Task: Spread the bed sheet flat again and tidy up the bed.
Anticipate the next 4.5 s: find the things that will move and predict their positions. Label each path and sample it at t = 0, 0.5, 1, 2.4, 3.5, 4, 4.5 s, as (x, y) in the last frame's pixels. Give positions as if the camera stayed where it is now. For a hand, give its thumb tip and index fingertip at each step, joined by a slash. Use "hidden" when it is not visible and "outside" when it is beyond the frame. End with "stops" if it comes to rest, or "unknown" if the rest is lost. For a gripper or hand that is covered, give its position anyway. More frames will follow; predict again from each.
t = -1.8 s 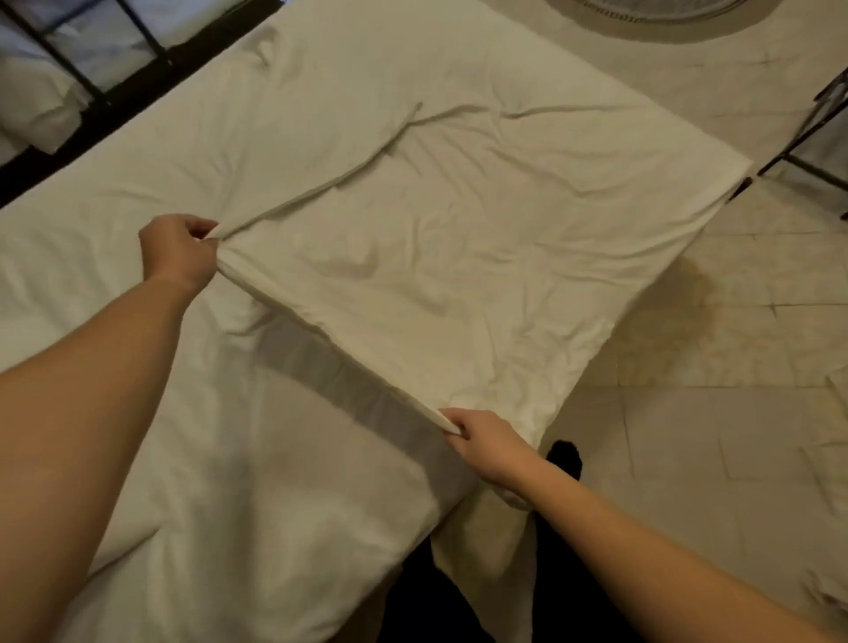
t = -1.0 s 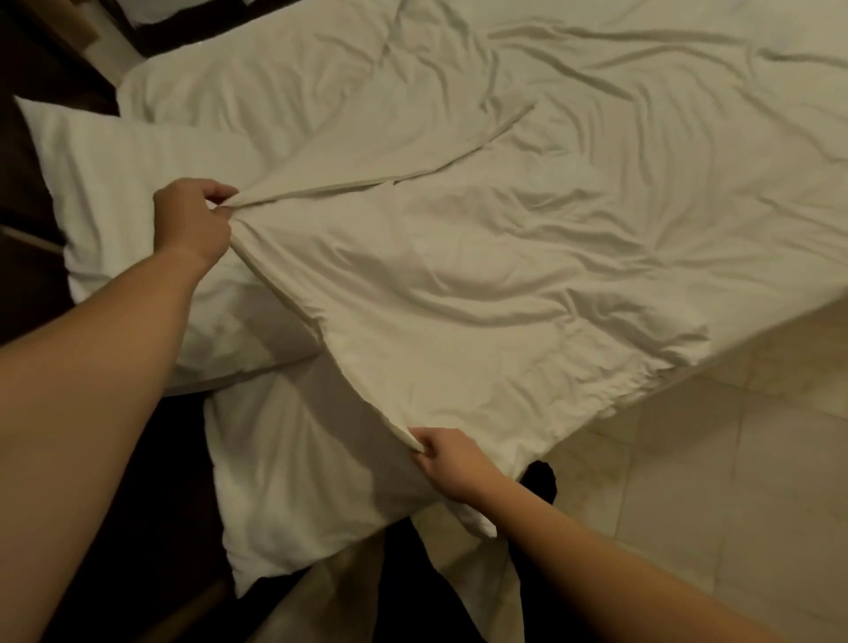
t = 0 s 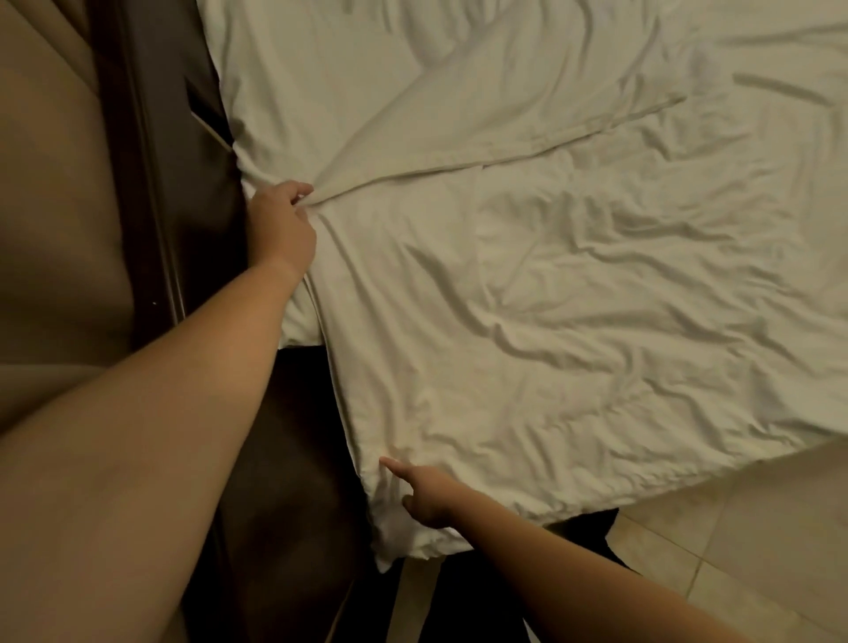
white bed sheet: (523, 225) (545, 189) stops
white pillow: (305, 113) (305, 113) (312, 105) (251, 113) (623, 158) (791, 125) (830, 101)
left hand: (294, 208)/(308, 189) (288, 162)/(256, 150) (300, 161)/(285, 170) unknown
right hand: (413, 493)/(384, 452) (431, 284)/(444, 246) (391, 222)/(414, 198) outside outside outside outside

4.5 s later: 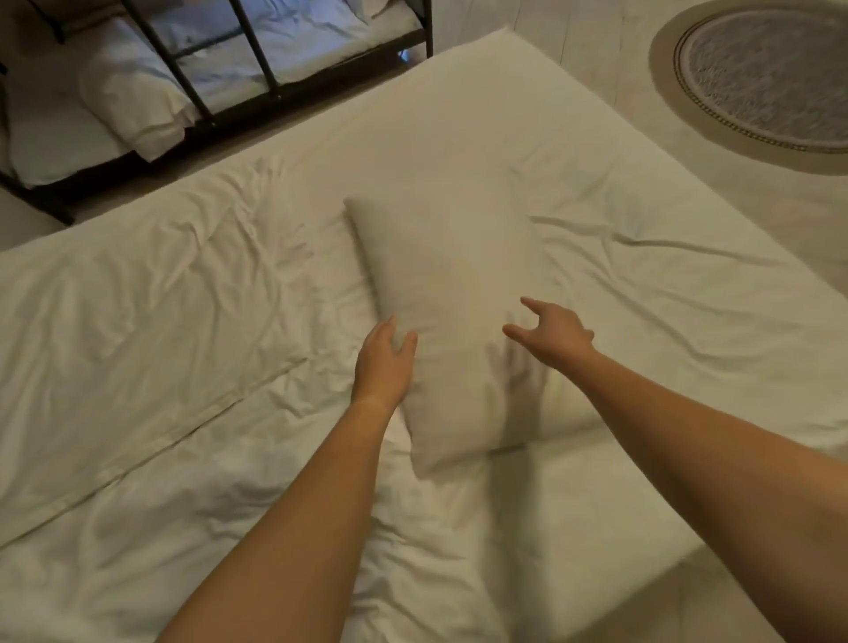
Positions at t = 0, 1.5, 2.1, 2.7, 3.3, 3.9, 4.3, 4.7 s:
white bed sheet: (172, 437) (154, 578) (124, 622) (131, 610) (294, 188) stops
left hand: (413, 330)/(392, 316) outside outside outside outside outside outside (794, 564)/(722, 469)
right hand: (505, 326)/(524, 299) outside outside outside outside outside outside outside

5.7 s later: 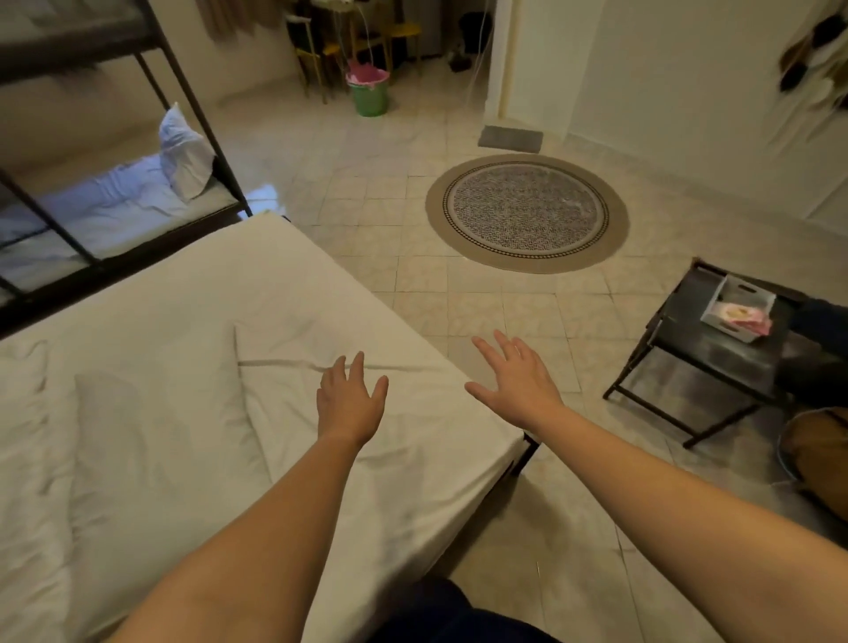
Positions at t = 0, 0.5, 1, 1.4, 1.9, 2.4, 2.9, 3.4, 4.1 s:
left hand: (380, 377)/(357, 354) (430, 279)/(407, 264) (466, 226)/(439, 221) (465, 188)/(439, 187) (388, 143)/(366, 143) (319, 119)/(300, 122) (252, 101)/(234, 104) (167, 93)/(149, 100) (60, 112)/(42, 122)
right hand: (469, 382)/(480, 336) (498, 280)/(507, 247) (525, 219)/(518, 194) (513, 174)/(504, 154) (432, 128)/(426, 111) (357, 105)/(348, 93) (283, 82)/(271, 72) (199, 76)/(187, 68) (80, 97)/(57, 93)

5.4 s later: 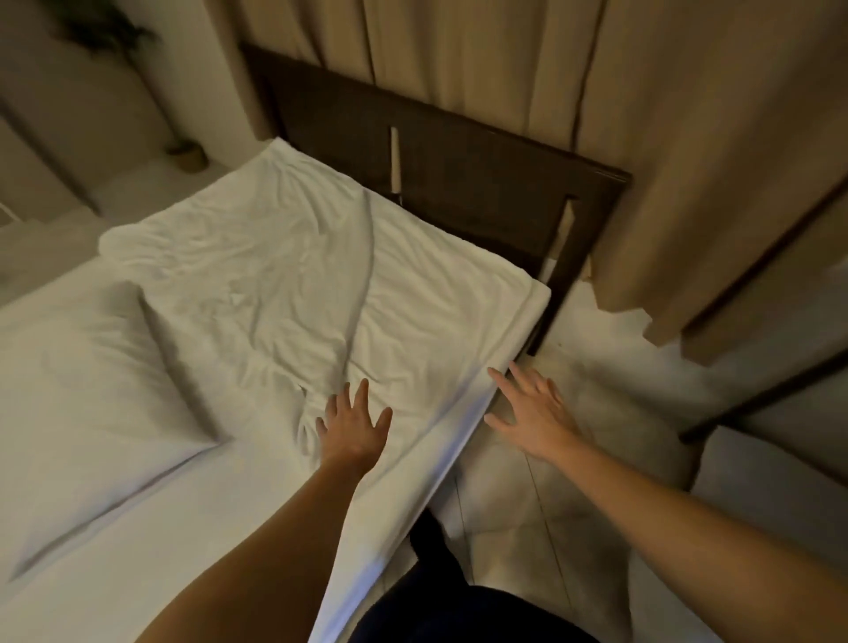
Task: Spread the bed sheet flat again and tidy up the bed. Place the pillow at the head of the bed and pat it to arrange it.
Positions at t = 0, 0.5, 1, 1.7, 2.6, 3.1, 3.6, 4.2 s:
white bed sheet: (325, 292) (325, 292) (325, 292) (325, 292) (331, 297) (328, 283) (347, 286) (363, 308)
left hand: (387, 406)/(362, 380) (333, 310)/(308, 304) (292, 332)/(263, 347) (330, 389)/(312, 396) (343, 360)/(344, 364) (403, 347)/(405, 344) (418, 371)/(411, 365) (390, 444)/(375, 443)
right hand: (487, 411)/(494, 364) (415, 295)/(410, 266) (330, 278)/(309, 268) (265, 316)/(233, 330) (352, 241)/(347, 243) (479, 246)/(479, 247) (498, 269)/(492, 271) (491, 290)/(479, 287)

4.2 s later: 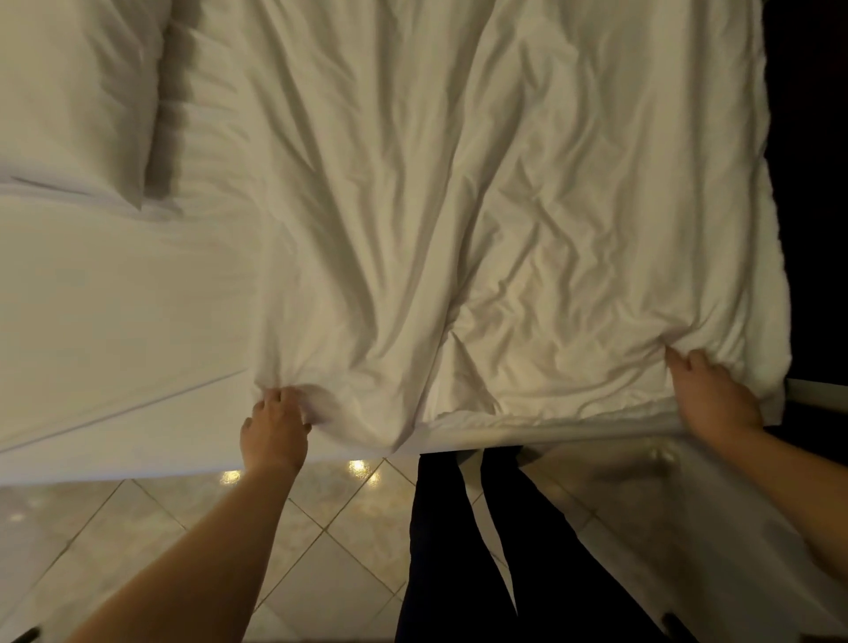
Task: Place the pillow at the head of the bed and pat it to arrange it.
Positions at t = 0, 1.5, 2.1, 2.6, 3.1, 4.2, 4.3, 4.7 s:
white bed sheet: (504, 172) (473, 172) (479, 176) (479, 181) (475, 191) (476, 173) (487, 169) (483, 122)
left hand: (304, 427)/(292, 406) (268, 417)/(235, 417) (287, 423)/(265, 415) (292, 428)/(263, 401) (335, 439)/(323, 378) (307, 381)/(320, 364) (305, 385)/(321, 371) (265, 416)/(300, 396)
right hand: (677, 381)/(668, 347) (719, 388)/(736, 385) (766, 389)/(785, 358) (693, 395)/(705, 362) (630, 421)/(637, 361) (640, 358)/(612, 338) (648, 363)/(621, 343) (716, 375)/(666, 355)

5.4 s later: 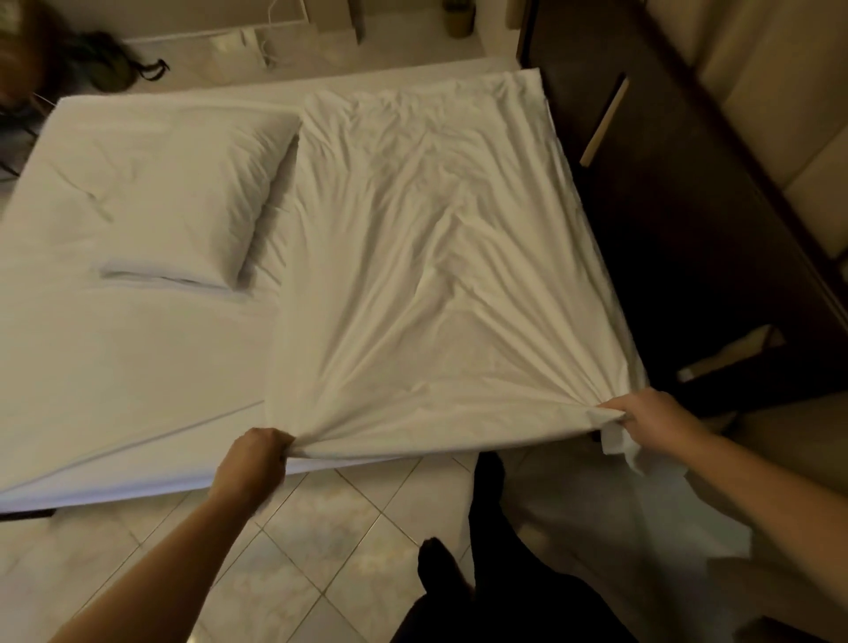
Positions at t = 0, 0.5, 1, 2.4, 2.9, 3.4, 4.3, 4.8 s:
white bed sheet: (444, 259) (440, 346) (444, 308) (419, 184) (419, 184) (418, 206) (443, 285) (452, 306)
left hand: (271, 459)/(282, 471) (265, 569)/(266, 570) (261, 473)/(263, 482) (336, 188)/(322, 172) (367, 305)/(354, 266) (335, 308)/(353, 286) (325, 421)/(361, 383) (374, 415)/(365, 389)
right hand: (622, 417)/(594, 413) (626, 495)/(617, 501) (606, 398)/(596, 410) (478, 145)/(478, 129) (492, 264)/(488, 236) (522, 276)/(496, 263) (577, 357)/(538, 335) (546, 377)/(536, 347)

